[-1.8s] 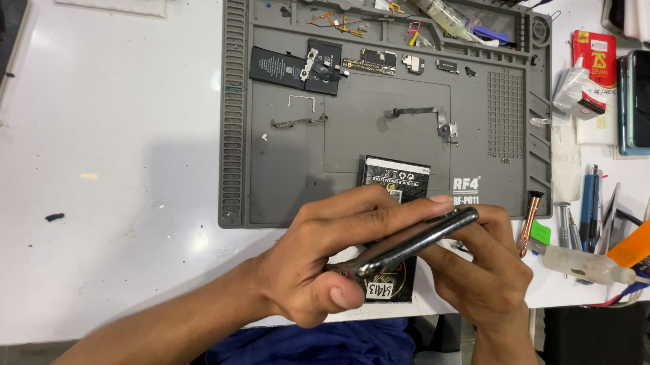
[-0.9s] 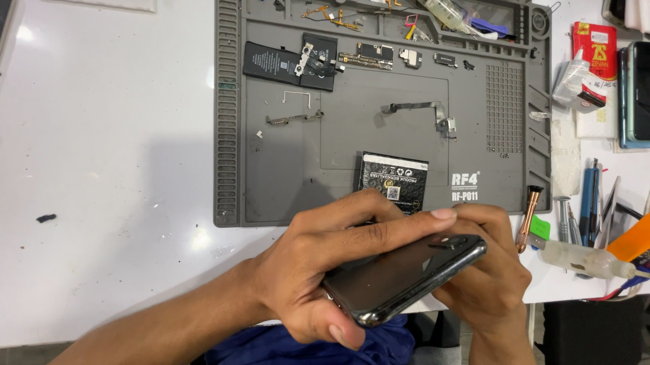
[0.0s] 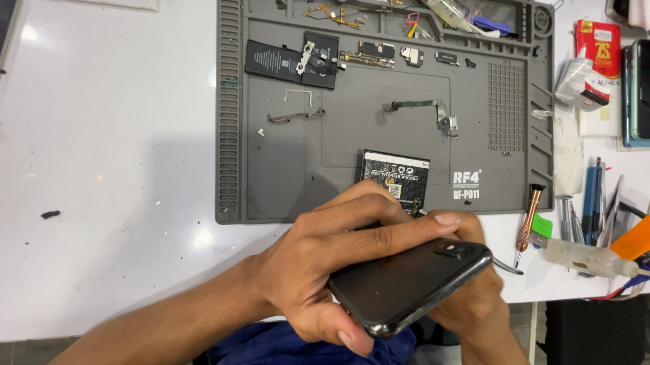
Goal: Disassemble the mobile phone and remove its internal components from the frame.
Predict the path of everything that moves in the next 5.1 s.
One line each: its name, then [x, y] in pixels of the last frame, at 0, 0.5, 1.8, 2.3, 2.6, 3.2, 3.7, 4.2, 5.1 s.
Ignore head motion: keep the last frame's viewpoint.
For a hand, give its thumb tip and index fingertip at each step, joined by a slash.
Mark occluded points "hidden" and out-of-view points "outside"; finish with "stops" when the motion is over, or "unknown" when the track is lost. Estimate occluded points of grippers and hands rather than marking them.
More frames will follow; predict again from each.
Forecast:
black phone frame: [408, 285] [411, 287] [410, 292] [410, 286] [415, 294] [412, 293] [416, 298] [346, 176] [319, 165]
red screwdriver: hidden hidden hidden hidden hidden hidden hidden [488, 220] [486, 241]
black-handled cleaning brush: [505, 267] [505, 267] [505, 267] [505, 267] [505, 267] [505, 267] [505, 267] [505, 267] [395, 268]
left hand: [356, 344]/[441, 223] [356, 351]/[442, 225] [366, 360]/[442, 228] [369, 360]/[440, 226] [372, 361]/[445, 227] [366, 362]/[442, 226] outside/[443, 229] [299, 172]/[383, 137] [252, 142]/[363, 102]
right hand: [417, 241]/[433, 231] [413, 251]/[432, 236] [426, 279]/[430, 238] [393, 271]/[415, 247] [408, 283]/[422, 246] [406, 278]/[428, 241] [424, 264]/[425, 256] [481, 224]/[492, 212] [385, 263]/[397, 254]

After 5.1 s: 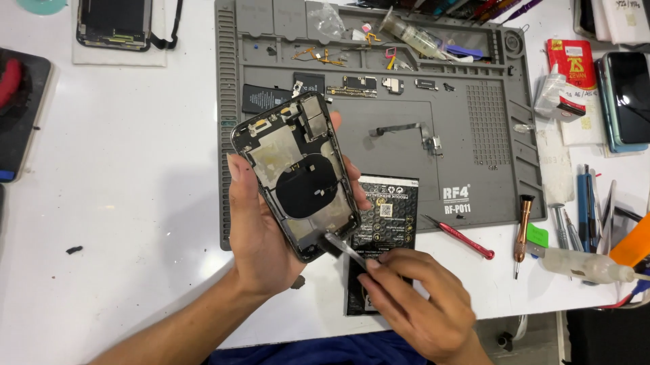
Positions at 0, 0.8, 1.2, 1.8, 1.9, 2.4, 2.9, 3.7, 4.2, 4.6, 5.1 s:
black phone frame: [297, 176] [288, 170] [281, 178] [221, 199] [222, 187] [265, 172] [272, 179] [275, 178] [271, 177] [254, 173] [227, 276]
red screwdriver: [462, 238] [424, 254] [412, 258] hidden hidden hidden hidden hidden hidden hidden hidden
black-handled cleaning brush: [357, 260] [443, 261] [452, 223] [361, 214] [346, 224] [393, 237] [316, 262] [306, 262] [290, 251] [375, 220] [341, 313]
left hand: [233, 159]/[334, 119] [226, 155]/[325, 114] [228, 254]/[314, 138] [140, 310]/[263, 109] [133, 280]/[263, 101] [190, 125]/[279, 118] [197, 129]/[291, 131] [195, 129]/[285, 130] [189, 131]/[281, 132] [169, 132]/[267, 108] outside/[251, 156]
right hand: [371, 266]/[381, 256] [412, 252]/[434, 238] [409, 228]/[414, 214] [383, 219]/[366, 214] [366, 235]/[357, 208] [397, 243]/[403, 221] [341, 253]/[346, 239] [323, 264]/[334, 245] [309, 256]/[320, 243] [364, 244]/[362, 223] [339, 277]/[312, 286]

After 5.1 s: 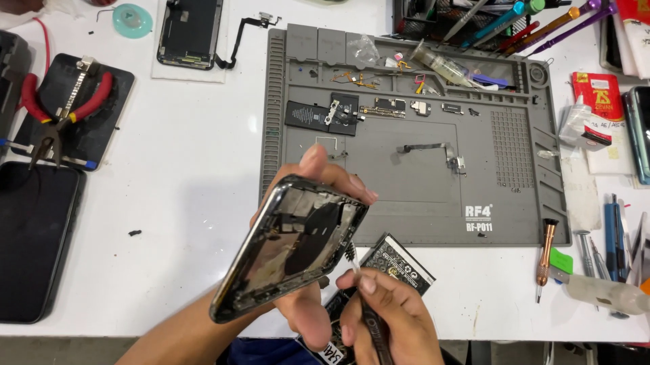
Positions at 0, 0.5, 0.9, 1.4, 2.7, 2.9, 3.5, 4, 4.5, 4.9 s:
black phone frame: [291, 246] [309, 287] [347, 295] [301, 192] [336, 179] [356, 165] [502, 276] [456, 262] [420, 213] [413, 218]
black battery package with gold seal: [381, 279] [381, 279] [382, 307] [385, 258] [385, 258] [385, 258] [406, 243] [393, 215] [393, 223] [396, 247]
black-handled cleaning brush: [368, 309] [394, 263] [432, 278] [396, 274] [486, 259] [499, 259] [607, 277] stops
left hand: [308, 344]/[315, 155] [314, 360]/[342, 206] [324, 319]/[353, 225] [259, 242]/[320, 127] [292, 162]/[348, 140] [313, 161]/[363, 141] [442, 309]/[448, 249] [402, 207]/[394, 198] [344, 197]/[349, 178] [359, 258]/[394, 176]
right hand: [365, 280]/[338, 287] [382, 294]/[370, 275] [384, 308]/[427, 250] [413, 284]/[400, 237] [466, 275]/[474, 257] [469, 274]/[476, 253] [477, 328]/[522, 253] [442, 307]/[497, 247] [426, 257]/[437, 181] [422, 265]/[428, 181]

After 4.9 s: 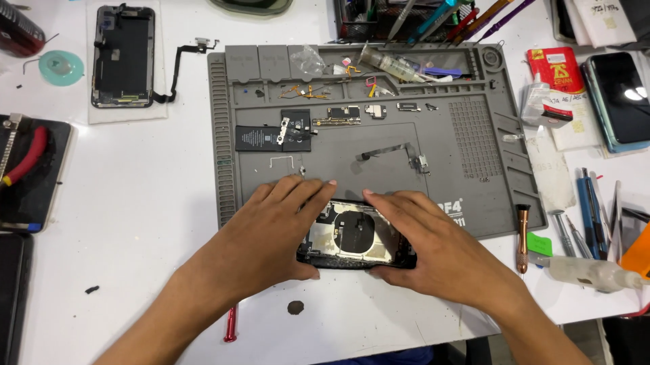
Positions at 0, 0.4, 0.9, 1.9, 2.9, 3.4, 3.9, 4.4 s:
black phone frame: [350, 232] [352, 224] [366, 234] [372, 240] stops
black battery package with gold seal: [347, 260] [357, 251] [370, 234] [372, 242] stops
black flex cable with metal end: [394, 148] [394, 148] [394, 148] [380, 199] [355, 205] stops
left hand: [314, 275]/[333, 189] [325, 275]/[322, 192] [392, 285]/[328, 233] [328, 206]/[347, 167] [348, 217]/[345, 215] stops
right hand: [373, 275]/[366, 190] [383, 260]/[371, 172] [391, 258]/[404, 207] [406, 198]/[388, 182] [371, 202]/[367, 183] [367, 200]/[365, 192] [367, 202]/[364, 194] [365, 190]/[362, 184]

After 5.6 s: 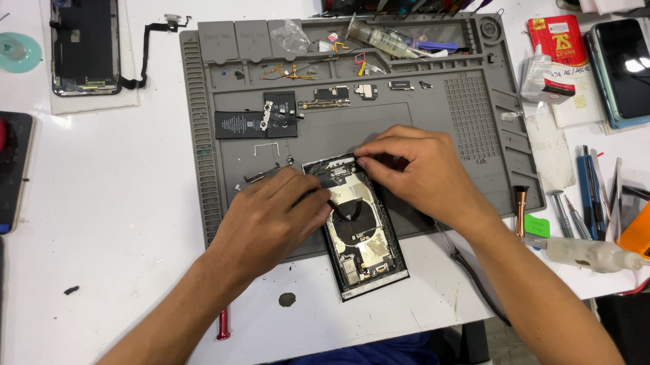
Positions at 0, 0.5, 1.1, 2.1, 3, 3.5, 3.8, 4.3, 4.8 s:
black flex cable with metal end: [339, 207] [339, 207] [338, 207] [343, 191] [326, 190] [327, 191] [329, 192] [337, 192] [352, 193]
left hand: [331, 200]/[325, 197] [331, 201]/[323, 198] [329, 201]/[322, 199] [326, 196]/[323, 200] [329, 210]/[326, 210] [330, 210]/[322, 215] [337, 216]/[321, 216] [344, 224]/[316, 227] [341, 220]/[339, 212]
right hand: [362, 160]/[354, 151] [364, 156]/[355, 151] [359, 168]/[350, 161] [369, 204]/[359, 156] [349, 182]/[347, 176] [345, 182]/[345, 176] [343, 181]/[345, 178] [355, 172]/[350, 170] [374, 164]/[368, 169]

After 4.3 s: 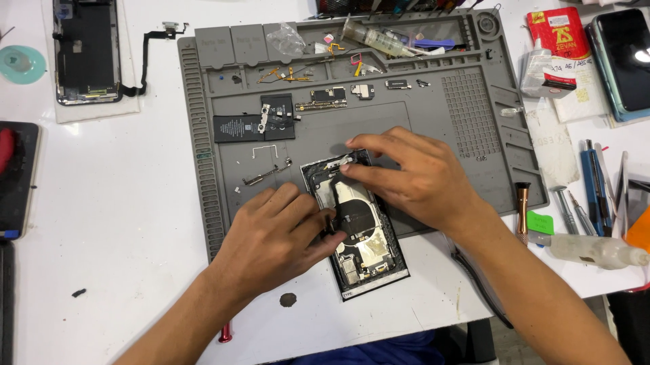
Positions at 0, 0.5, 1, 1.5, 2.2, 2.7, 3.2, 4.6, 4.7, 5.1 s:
black flex cable with metal end: [334, 193] [350, 193] [351, 199] [339, 197] [323, 204] [325, 208] [327, 208] [327, 209] [328, 209] [318, 209]
left hand: [342, 224]/[314, 227] [339, 220]/[338, 212] [338, 220]/[337, 213] [334, 219]/[334, 213] [346, 255]/[332, 255] [345, 262]/[332, 253] [350, 257]/[337, 253] [344, 263]/[333, 253] [342, 268]/[333, 251] [302, 211]/[301, 180]
right hand: [352, 173]/[347, 170] [371, 164]/[365, 169] [363, 179]/[364, 181] [348, 180]/[351, 187] [348, 194]/[342, 189] [342, 197]/[344, 189] [349, 197]/[333, 187] [332, 190]/[332, 180] [332, 193]/[329, 181] [334, 203]/[323, 193]

